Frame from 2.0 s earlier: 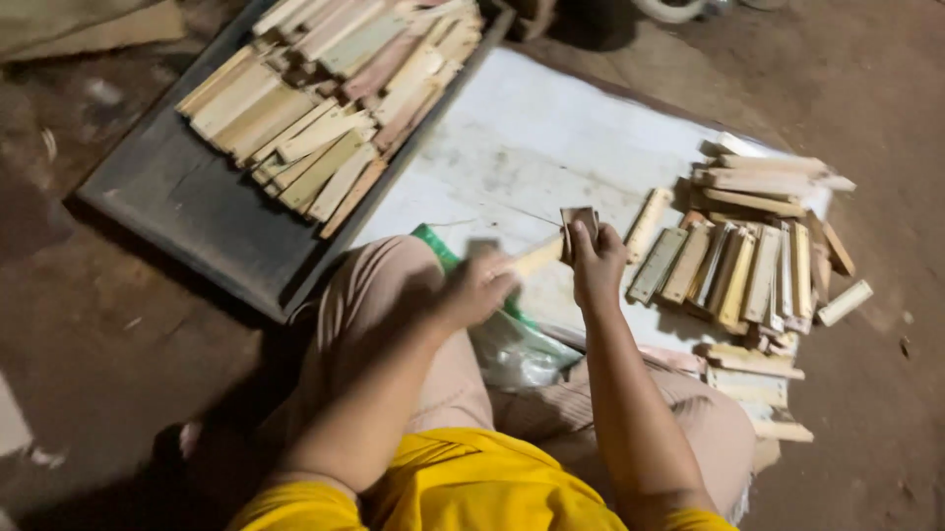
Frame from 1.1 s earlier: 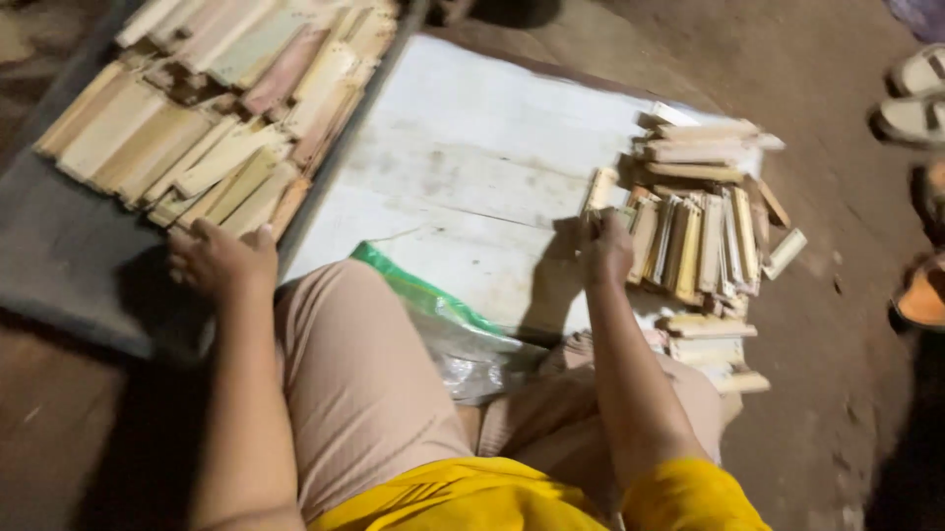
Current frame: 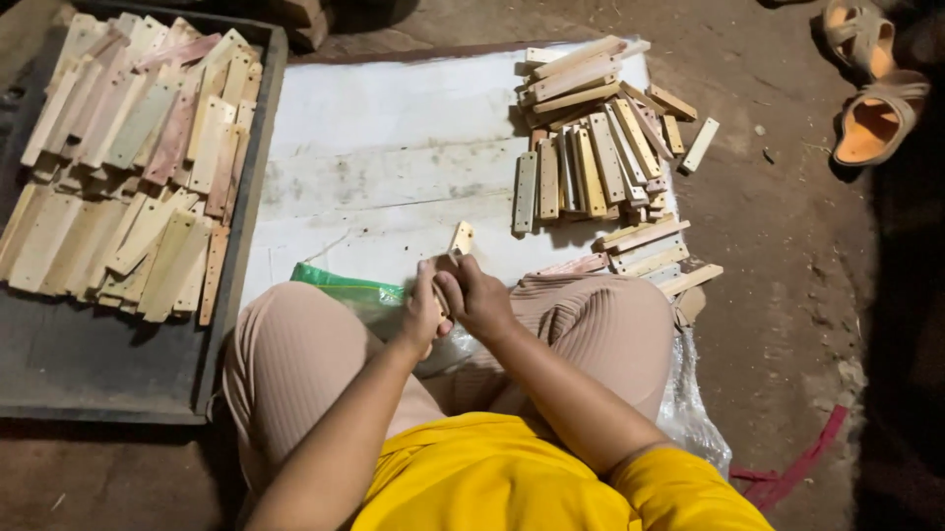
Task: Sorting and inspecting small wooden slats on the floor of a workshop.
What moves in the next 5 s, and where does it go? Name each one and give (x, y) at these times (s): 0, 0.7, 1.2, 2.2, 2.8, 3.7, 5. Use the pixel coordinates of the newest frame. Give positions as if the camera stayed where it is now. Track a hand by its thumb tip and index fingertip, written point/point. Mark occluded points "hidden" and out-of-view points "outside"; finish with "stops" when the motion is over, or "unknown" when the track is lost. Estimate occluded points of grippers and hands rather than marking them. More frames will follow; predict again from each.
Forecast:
small piece of sandpaper: (446, 270) (465, 263) (448, 288) (487, 239) (461, 275) (472, 251) (495, 262)
cream wooden slat with holes: (452, 263) (435, 300) (442, 276) (446, 281) (445, 280) (430, 279) (443, 290)
left hand: (422, 261)/(451, 285) (430, 267)/(457, 307) (429, 269)/(451, 293) (445, 282)/(459, 281) (437, 287)/(450, 285) (454, 301)/(457, 303) (453, 300)/(441, 303)
right hand: (439, 278)/(455, 273) (458, 271)/(476, 284) (454, 297)/(456, 300) (467, 245)/(484, 265) (455, 270)/(470, 279) (459, 256)/(477, 271) (484, 242)/(499, 251)

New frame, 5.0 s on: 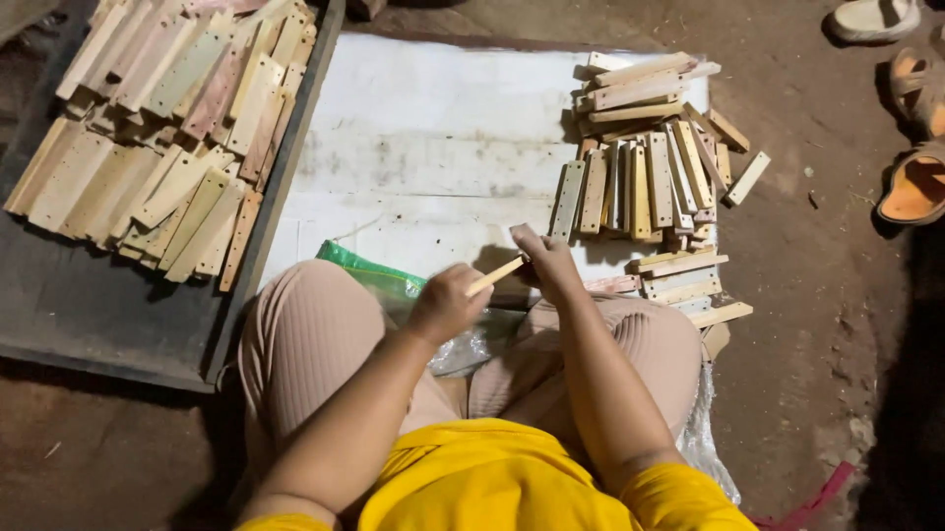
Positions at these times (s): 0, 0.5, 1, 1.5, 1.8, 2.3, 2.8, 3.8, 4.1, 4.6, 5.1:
small piece of sandpaper: (526, 257) (521, 249) (483, 273) (517, 235) (533, 220) (529, 219) (516, 232) (523, 233) (528, 234) (530, 239) (467, 253)
cream wooden slat with holes: (495, 276) (474, 262) (477, 275) (491, 280) (493, 270) (491, 278) (490, 266) (495, 273) (499, 285) (502, 285) (458, 293)
left hand: (487, 288)/(475, 289) (470, 263)/(476, 267) (476, 292)/(477, 293) (484, 295)/(489, 272) (488, 265)/(494, 265) (484, 274)/(492, 279) (492, 284)/(489, 271) (486, 298)/(481, 314) (493, 305)/(491, 306) (499, 273)/(500, 294) (466, 280)/(458, 298)
right hand: (519, 236)/(531, 247) (509, 246)/(509, 260) (480, 265)/(494, 277) (513, 228)/(519, 242) (541, 218)/(539, 232) (520, 221)/(524, 239) (522, 218)/(533, 233) (507, 236)/(518, 248) (524, 227)/(529, 241) (522, 241)/(528, 246) (465, 251)/(469, 221)

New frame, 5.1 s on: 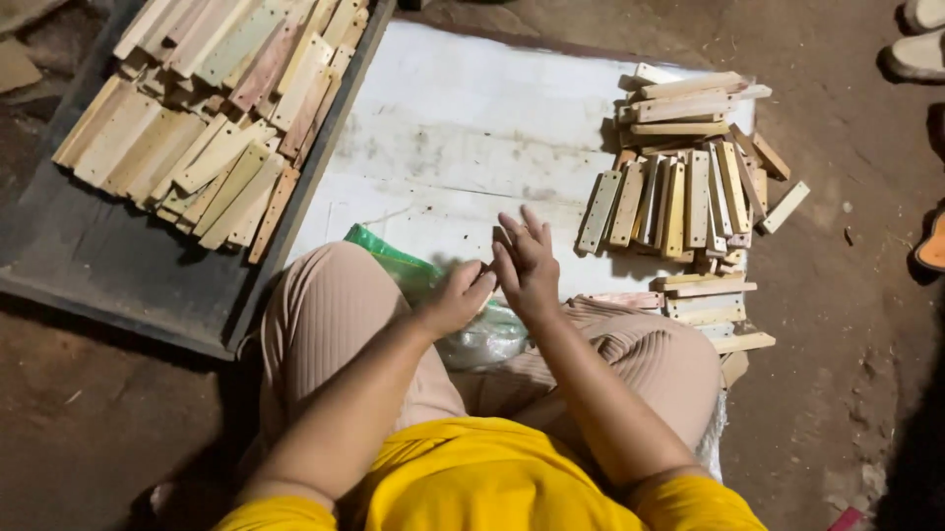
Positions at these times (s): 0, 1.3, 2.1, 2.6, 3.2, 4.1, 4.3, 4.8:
small piece of sandpaper: (501, 243) (355, 205) (661, 240) (621, 226) (556, 234) (568, 227) (518, 257) (552, 235)
cream wooden slat with holes: (486, 283) (311, 212) (271, 178) stops
greenish wooden slat with holes: (598, 211) (598, 211) (611, 202) (576, 226) (530, 261) (543, 260) (535, 254) (535, 265)
left hand: (496, 270)/(486, 287) (193, 204)/(180, 212) (602, 240)/(581, 215) (553, 244)/(552, 236) (530, 279)/(531, 280) (535, 293)/(537, 288) (524, 282)/(534, 277) (532, 288)/(539, 277)
right hand: (498, 241)/(506, 211) (343, 199)/(359, 211) (665, 235)/(661, 250) (611, 225)/(634, 215) (545, 246)/(547, 223) (554, 232)/(560, 229) (522, 265)/(525, 261) (548, 250)/(548, 242)

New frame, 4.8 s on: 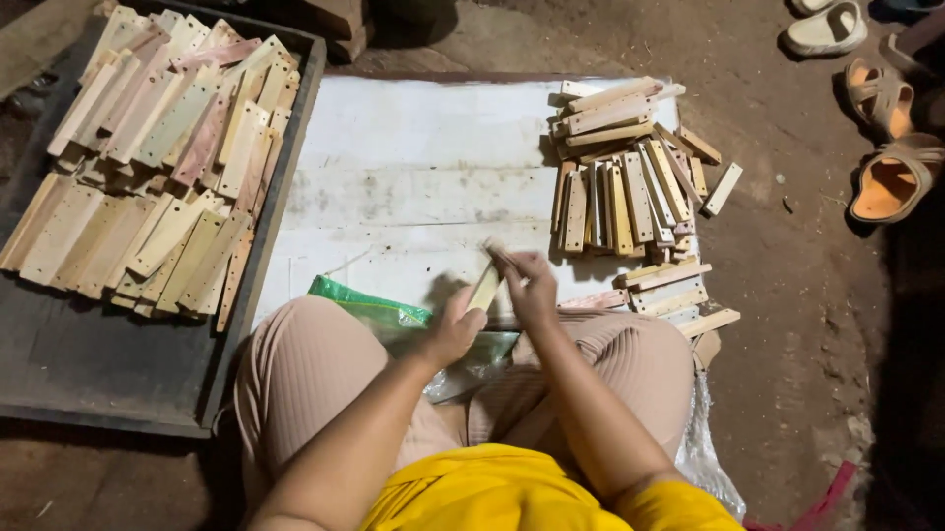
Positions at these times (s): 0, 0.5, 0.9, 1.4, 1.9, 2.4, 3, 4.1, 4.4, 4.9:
small piece of sandpaper: (499, 257) (519, 235) (510, 239) (519, 233) (465, 275) (497, 244) (523, 239) (499, 251) (479, 285) (502, 249)
greenish wooden slat with holes: (481, 292) (489, 277) (486, 277) (492, 275) (464, 291) (472, 282) (486, 282) (487, 277) (491, 278) (483, 286)
left hand: (485, 313)/(492, 300) (487, 313)/(492, 308) (482, 310)/(488, 303) (482, 301)/(485, 273) (465, 275)/(469, 279) (469, 276)/(475, 287) (489, 313)/(480, 288) (498, 307)/(493, 302) (491, 314)/(479, 312) (496, 324)/(484, 306)
right hand: (497, 272)/(497, 264) (512, 247)/(513, 241) (503, 250)/(503, 247) (521, 235)/(521, 235) (478, 289)/(470, 270) (498, 260)/(484, 252) (525, 243)/(514, 235) (499, 251)/(519, 260) (480, 282)/(498, 274) (496, 254)/(508, 258)

